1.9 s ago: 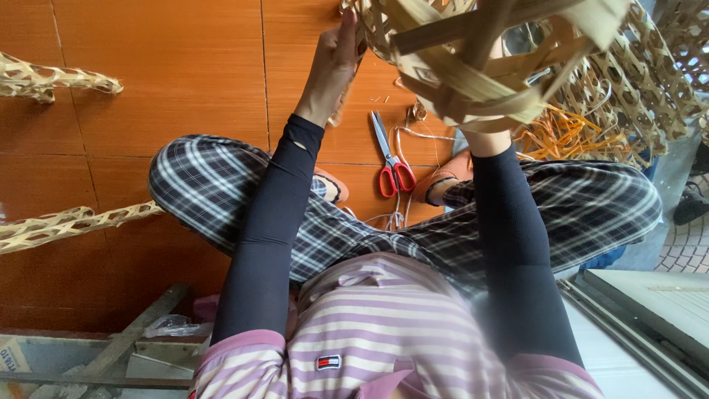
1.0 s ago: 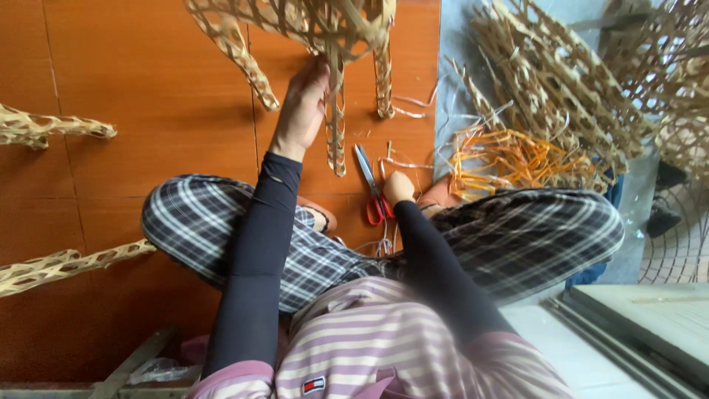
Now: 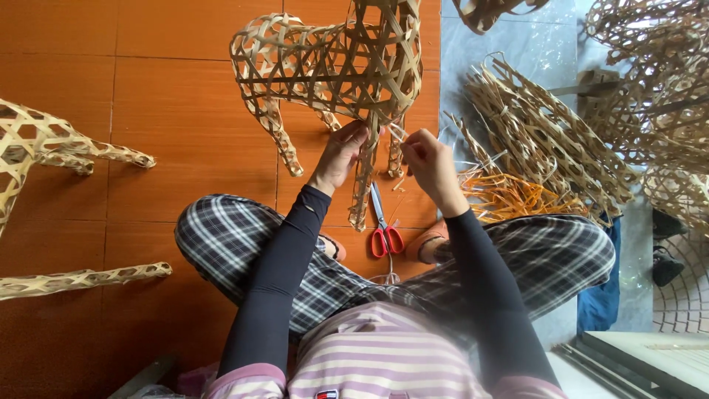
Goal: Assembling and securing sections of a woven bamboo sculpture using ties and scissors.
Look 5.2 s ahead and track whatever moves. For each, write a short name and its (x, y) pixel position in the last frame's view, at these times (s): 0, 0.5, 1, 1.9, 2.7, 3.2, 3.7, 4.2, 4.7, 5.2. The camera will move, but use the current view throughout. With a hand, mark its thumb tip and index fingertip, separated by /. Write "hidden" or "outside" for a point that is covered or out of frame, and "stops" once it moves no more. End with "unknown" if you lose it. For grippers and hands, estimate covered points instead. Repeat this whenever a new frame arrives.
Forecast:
woven bamboo horse sculpture: (338, 69) (340, 64) (339, 69) (340, 80) (339, 82) (341, 83) (335, 80) (337, 88) stops
white tie strip: (398, 133) (397, 134) (445, 129) (405, 148) (397, 155) (390, 151) (394, 147) stops
left hand: (365, 133)/(375, 127) (361, 131)/(375, 130) (358, 134)/(372, 133) (368, 140)/(379, 133) (369, 143)/(378, 134) (370, 144)/(383, 139) (367, 142)/(381, 138) (369, 145)/(382, 144) (366, 147)/(379, 148) (376, 159)/(382, 144)
right hand: (403, 147)/(406, 149) (400, 143)/(379, 139) (501, 116)/(478, 115) (404, 151)/(409, 145) (398, 149)/(400, 144) (390, 150)/(391, 144) (397, 147)/(409, 146) (393, 144)/(404, 133) (391, 147)/(390, 148) (388, 147)/(387, 154)

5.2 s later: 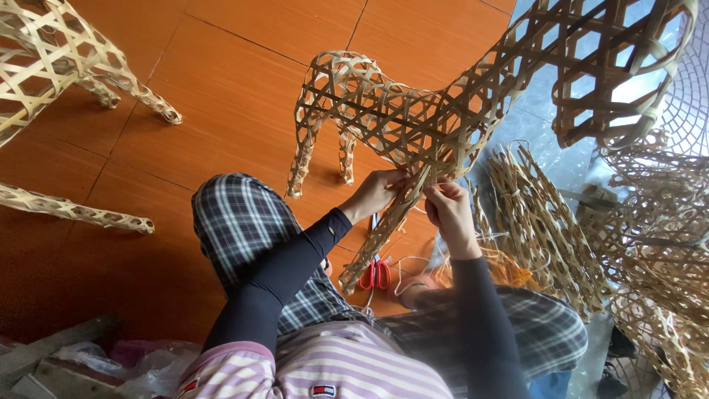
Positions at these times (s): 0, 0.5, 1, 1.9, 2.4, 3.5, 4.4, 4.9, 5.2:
woven bamboo horse sculpture: (397, 120) (393, 122) (407, 120) (408, 119) (419, 114) (411, 124) (428, 133) (446, 143) (442, 139)
white tie strip: (427, 184) (421, 182) (419, 179) (418, 196) (425, 191) (413, 195) (408, 186) (412, 192) (410, 186)
left hand: (409, 192)/(419, 180) (405, 179)/(403, 177) (382, 177)/(376, 177) (412, 192)/(411, 191) (416, 195)/(419, 190) (408, 189)/(410, 185) (405, 190)/(409, 186) (408, 192)/(411, 187) (407, 189)/(405, 183)
right hand: (427, 185)/(424, 191) (427, 186)/(421, 186) (434, 185)/(429, 185) (417, 199)/(437, 173) (429, 197)/(435, 189) (427, 199)/(431, 190) (400, 200)/(418, 191) (414, 210)/(418, 202) (408, 208)/(421, 187)

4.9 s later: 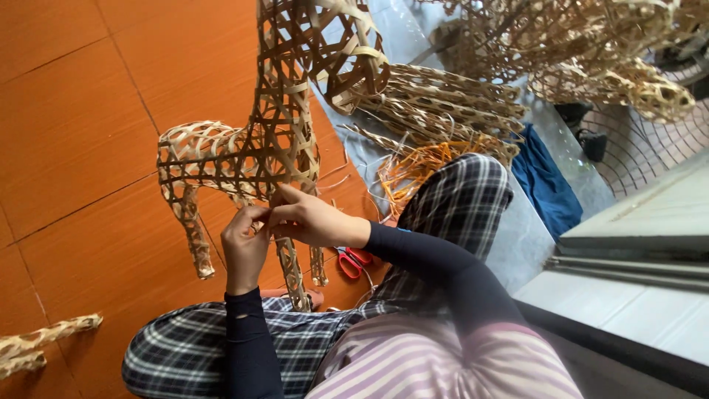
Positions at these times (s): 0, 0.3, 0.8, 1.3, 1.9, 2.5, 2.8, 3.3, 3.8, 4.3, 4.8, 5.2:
woven bamboo horse sculpture: (246, 161) (241, 160) (247, 164) (241, 162) (248, 155) (231, 165) (237, 172) (244, 129) (221, 130) (219, 131) (229, 124) (238, 114)
red-handled scissors: (348, 255) (348, 255) (348, 255) (348, 255) (348, 255) (348, 255) (348, 255) (348, 255) (348, 255) (349, 245) (350, 263) (311, 223)
white tie strip: (267, 219) (263, 216) (269, 223) (267, 209) (277, 213) (289, 230) (285, 240) (279, 223) (268, 262) (279, 265) (294, 249) (293, 238)
left hand: (272, 217)/(270, 212) (268, 216)/(263, 213) (273, 224)/(271, 216) (272, 217)/(242, 194) (275, 216)/(271, 215) (270, 221)/(277, 228) (278, 226)/(283, 225) (251, 214)/(254, 214) (245, 202)/(243, 201) (243, 204)/(242, 200) (247, 193)/(251, 191) (251, 190)/(258, 190)
right hand: (275, 237)/(272, 228) (274, 237)/(267, 210) (282, 230)/(270, 217) (279, 222)/(269, 207) (281, 213)/(278, 212) (286, 229)/(290, 224) (284, 278)/(280, 266) (302, 233)/(302, 235) (301, 258)/(303, 257) (357, 258)/(354, 245) (366, 267)/(360, 266) (323, 233)/(322, 232)

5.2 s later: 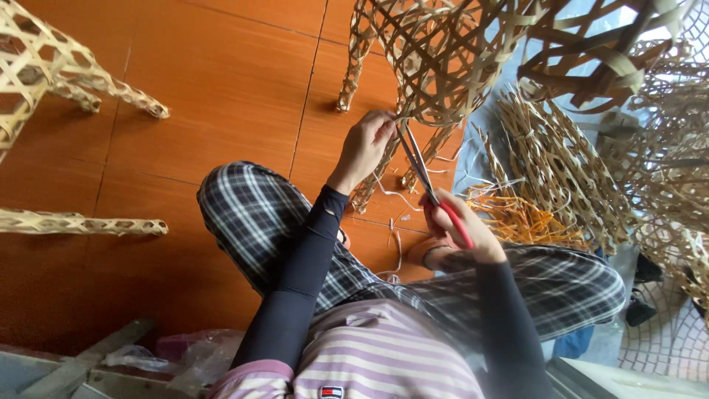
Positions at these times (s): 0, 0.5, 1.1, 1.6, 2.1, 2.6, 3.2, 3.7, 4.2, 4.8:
woven bamboo horse sculpture: (438, 55) (433, 64) (433, 67) (419, 88) (443, 111) (451, 110) (491, 98) (500, 94) (487, 95) (488, 98)
red-handled scissors: (432, 197) (423, 160) (462, 212) (411, 212) stops
white tie strip: (393, 193) (394, 193) (381, 257) stops
left hand: (391, 125)/(393, 130) (395, 132)/(396, 132) (388, 155)/(384, 114) (388, 140)/(391, 115) (397, 152)/(403, 143) (400, 159)/(405, 124) (439, 168)/(445, 136) (437, 164)/(438, 146) (433, 159)/(431, 138) (427, 147)/(430, 128)
right hand: (431, 213)/(422, 209) (413, 170)/(408, 177) (446, 226)/(432, 223) (438, 165)/(453, 151) (486, 94)/(508, 92) (499, 99)/(517, 81) (598, 88)/(652, 56) (577, 80)/(603, 52) (548, 103)/(544, 101) (543, 108)/(579, 82)

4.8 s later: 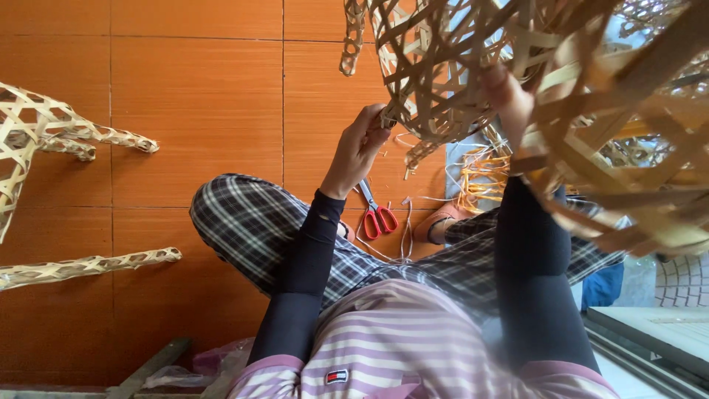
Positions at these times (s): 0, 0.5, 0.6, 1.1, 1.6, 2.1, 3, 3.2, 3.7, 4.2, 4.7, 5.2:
woven bamboo horse sculpture: (443, 67) (419, 58) (415, 63) (413, 62) (400, 60) (393, 61) (398, 34) (363, 24) (343, 50) (326, 46) stops
left hand: (390, 129)/(391, 109) (378, 97)/(377, 75) (376, 99)/(379, 82) (368, 88)/(387, 92) (360, 83)/(373, 77) (349, 76)/(368, 78) (358, 92)/(375, 94) (371, 102)/(379, 94) (386, 114)/(388, 105) (376, 74)/(360, 61) (385, 65)/(391, 74) (393, 67)/(401, 65)
right hand: (499, 66)/(532, 32) (478, 60)/(493, 29) (477, 61)/(488, 31) (460, 78)/(462, 48) (436, 61)/(427, 32) (435, 93)/(437, 96) (398, 118)/(403, 95) (402, 109)/(411, 73) (385, 131)/(394, 110) (373, 132)/(384, 120) (383, 129)/(390, 108) (405, 91)/(402, 48)

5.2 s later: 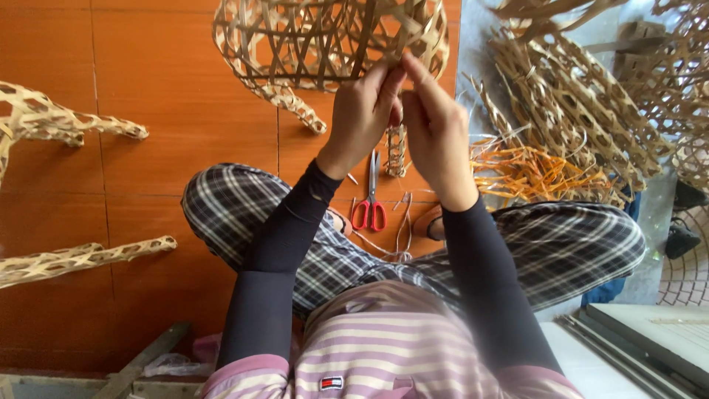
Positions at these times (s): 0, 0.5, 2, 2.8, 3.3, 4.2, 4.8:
woven bamboo horse sculpture: (332, 42) (327, 70) (236, 73) (218, 76) (224, 87) (221, 77) (224, 56)
red-handled scissors: (371, 199) (371, 199) (374, 191) (429, 164) (439, 156) (419, 167) (359, 186)
left hand: (400, 71)/(409, 67) (395, 66)/(408, 50) (271, 13)/(299, 56) (121, 3)/(156, 31) (126, 4)/(142, 36) (141, 19)/(161, 26) (284, 38)/(295, 60)
right hand: (413, 98)/(411, 53) (428, 99)/(427, 66) (375, 220)/(384, 198) (427, 179)/(444, 167) (433, 171)/(451, 160) (413, 182)/(428, 178) (411, 181)/(409, 182)

